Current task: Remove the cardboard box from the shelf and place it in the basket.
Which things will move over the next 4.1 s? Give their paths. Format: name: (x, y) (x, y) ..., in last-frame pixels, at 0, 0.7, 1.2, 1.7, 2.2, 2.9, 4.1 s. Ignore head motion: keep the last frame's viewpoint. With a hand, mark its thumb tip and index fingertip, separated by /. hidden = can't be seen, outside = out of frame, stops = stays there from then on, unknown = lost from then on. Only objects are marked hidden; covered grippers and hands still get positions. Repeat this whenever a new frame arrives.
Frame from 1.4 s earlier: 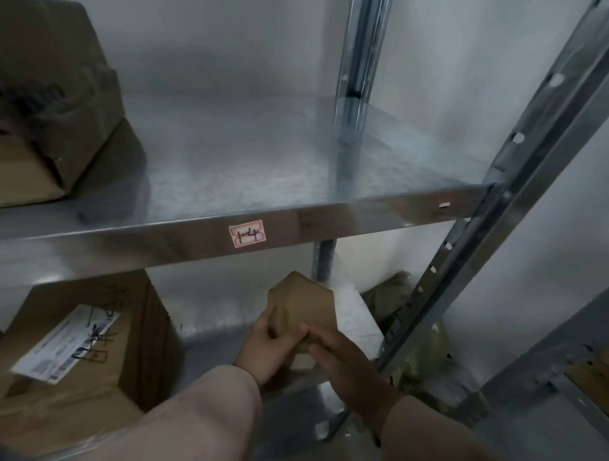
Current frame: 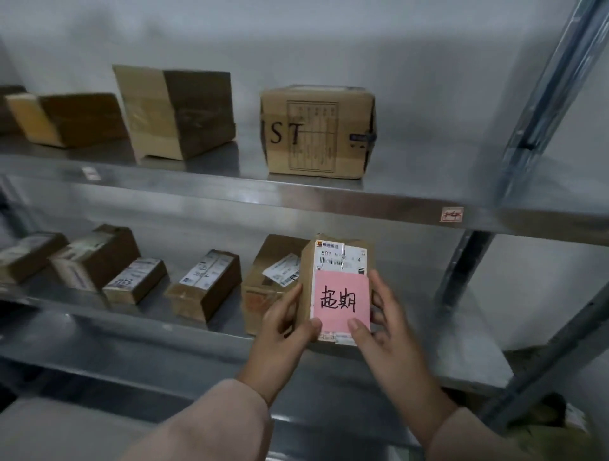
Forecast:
small cardboard box with pink note: (338, 290) outside outside outside outside outside outside
left hand: (318, 322)/(306, 284) outside outside outside outside outside outside
right hand: (348, 323)/(372, 274) outside outside outside outside outside outside

